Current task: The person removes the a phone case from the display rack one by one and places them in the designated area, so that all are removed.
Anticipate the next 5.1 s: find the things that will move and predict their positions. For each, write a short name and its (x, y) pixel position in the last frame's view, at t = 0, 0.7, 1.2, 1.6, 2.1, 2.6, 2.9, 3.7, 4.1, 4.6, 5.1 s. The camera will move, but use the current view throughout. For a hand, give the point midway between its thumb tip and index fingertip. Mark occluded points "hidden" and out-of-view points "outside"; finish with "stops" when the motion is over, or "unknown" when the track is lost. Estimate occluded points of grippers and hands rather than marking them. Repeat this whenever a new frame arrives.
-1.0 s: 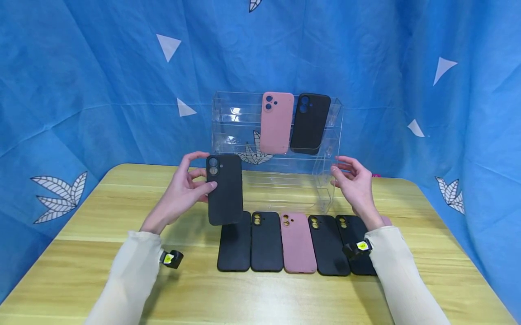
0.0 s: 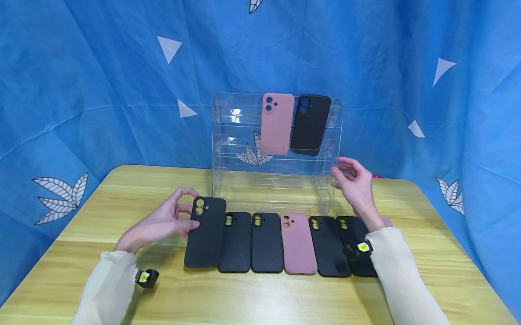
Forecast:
black phone case: (205, 232) (203, 240) (204, 240) (203, 241) (203, 242) (203, 242) (209, 245) stops
left hand: (202, 210) (202, 217) (204, 219) (204, 220) (204, 222) (204, 223) (204, 212) (218, 180) (234, 166) (244, 152) (253, 137)

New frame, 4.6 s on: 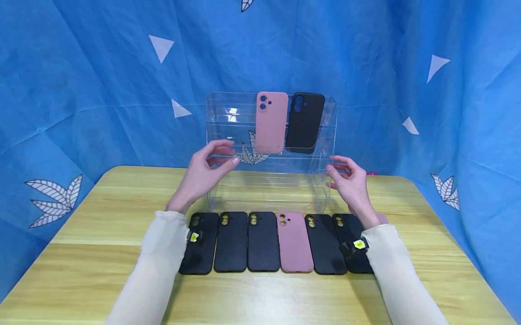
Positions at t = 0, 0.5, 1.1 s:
left hand: (239, 152) (248, 137) (257, 126)

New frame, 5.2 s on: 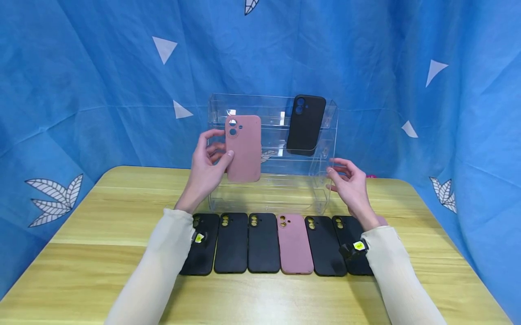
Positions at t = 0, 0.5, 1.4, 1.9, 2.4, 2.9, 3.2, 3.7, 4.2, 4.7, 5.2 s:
pink phone case: (243, 148) (229, 162) (201, 186) (190, 198) (180, 211) (169, 226) (165, 233) (164, 242) (165, 244) (167, 240) (167, 240)
left hand: (230, 141) (216, 154) (190, 173) (179, 183) (171, 195) (161, 208) (160, 214) (163, 223) (164, 230) (163, 229) (172, 210)

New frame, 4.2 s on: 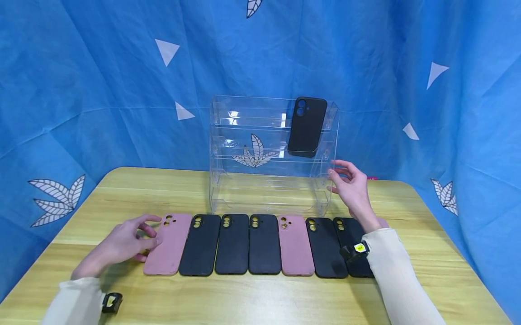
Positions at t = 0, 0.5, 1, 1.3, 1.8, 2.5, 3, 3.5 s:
left hand: (165, 231) (165, 229) (173, 210) (184, 199) (205, 181) (247, 149) (265, 139) (276, 132)

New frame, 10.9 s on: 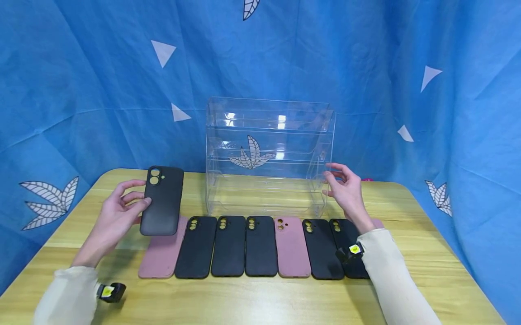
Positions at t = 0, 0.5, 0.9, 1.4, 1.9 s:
black phone case: (162, 200) (136, 216) (128, 231) (127, 241) (130, 242)
left hand: (152, 189) (129, 201) (123, 213) (124, 222) (126, 224)

